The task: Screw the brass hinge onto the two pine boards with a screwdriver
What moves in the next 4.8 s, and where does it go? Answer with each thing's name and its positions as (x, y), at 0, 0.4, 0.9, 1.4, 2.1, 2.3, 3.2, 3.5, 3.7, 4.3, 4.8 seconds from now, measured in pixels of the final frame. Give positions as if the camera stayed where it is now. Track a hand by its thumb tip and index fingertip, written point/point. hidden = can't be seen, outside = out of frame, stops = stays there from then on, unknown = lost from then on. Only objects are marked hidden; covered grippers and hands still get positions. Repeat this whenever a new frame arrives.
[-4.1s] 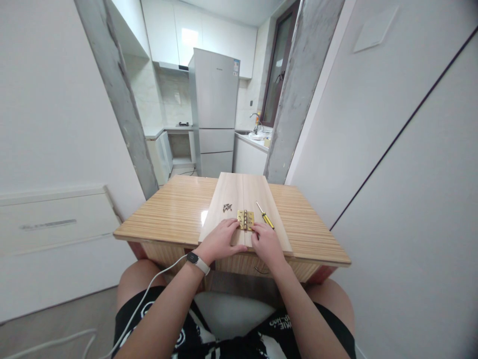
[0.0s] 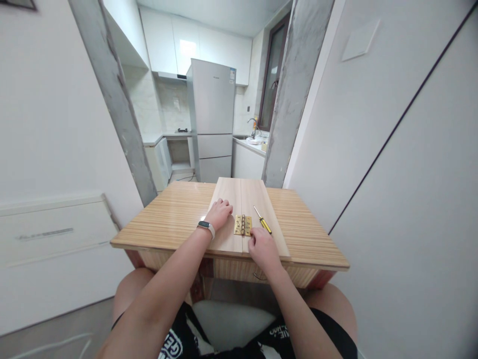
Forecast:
left hand: (229, 213)/(232, 216) (235, 209)/(238, 207) (232, 217)/(234, 219) (231, 219)/(235, 221) (232, 220)/(235, 222) (231, 221)/(235, 222) (231, 214)/(233, 216) (227, 213)/(229, 214) (229, 212)/(232, 215) (234, 213)/(239, 212) (235, 213)/(240, 214)

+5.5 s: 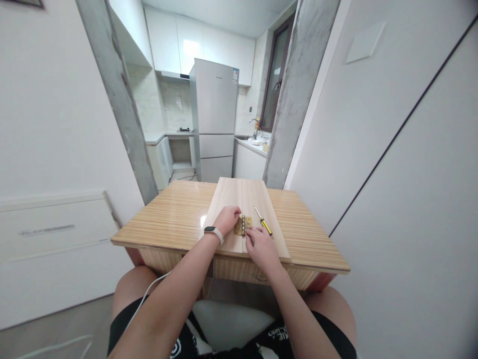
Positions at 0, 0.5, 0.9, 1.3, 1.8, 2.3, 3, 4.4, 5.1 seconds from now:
yellow and black screwdriver: (264, 223) (264, 223) (263, 222) (267, 212) (253, 194) (243, 196) stops
left hand: (238, 214)/(243, 216) (239, 216)/(242, 215) (238, 218)/(241, 215) (238, 217)/(240, 214) (238, 218)/(240, 215) (239, 217)/(240, 215) (238, 218)/(240, 216) (238, 218)/(240, 216) (232, 215)/(238, 207)
right hand: (248, 236)/(243, 234) (248, 237)/(243, 231) (265, 226)/(267, 224) (270, 212)/(270, 212) (256, 181)/(257, 179) (246, 184)/(247, 183) (235, 189)/(237, 185) (238, 190)/(237, 184) (242, 189)/(237, 185)

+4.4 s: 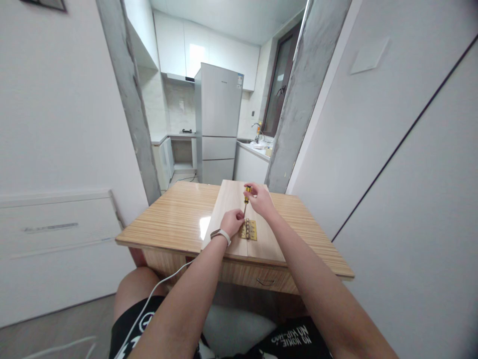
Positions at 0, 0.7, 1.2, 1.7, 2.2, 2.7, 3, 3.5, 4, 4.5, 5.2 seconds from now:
left hand: (243, 221)/(245, 219) (237, 218)/(243, 210) (234, 226)/(233, 209) (242, 231)/(239, 213) (245, 239)/(242, 219) stops
right hand: (245, 193)/(243, 187) (249, 193)/(244, 189) (247, 193)/(250, 193) (251, 194)/(248, 197) (250, 194)/(247, 194) (247, 193)/(246, 192) (247, 194)/(244, 191) (246, 194)/(243, 192) (246, 193)/(245, 193) (243, 193)/(246, 194) (241, 196)/(242, 193)

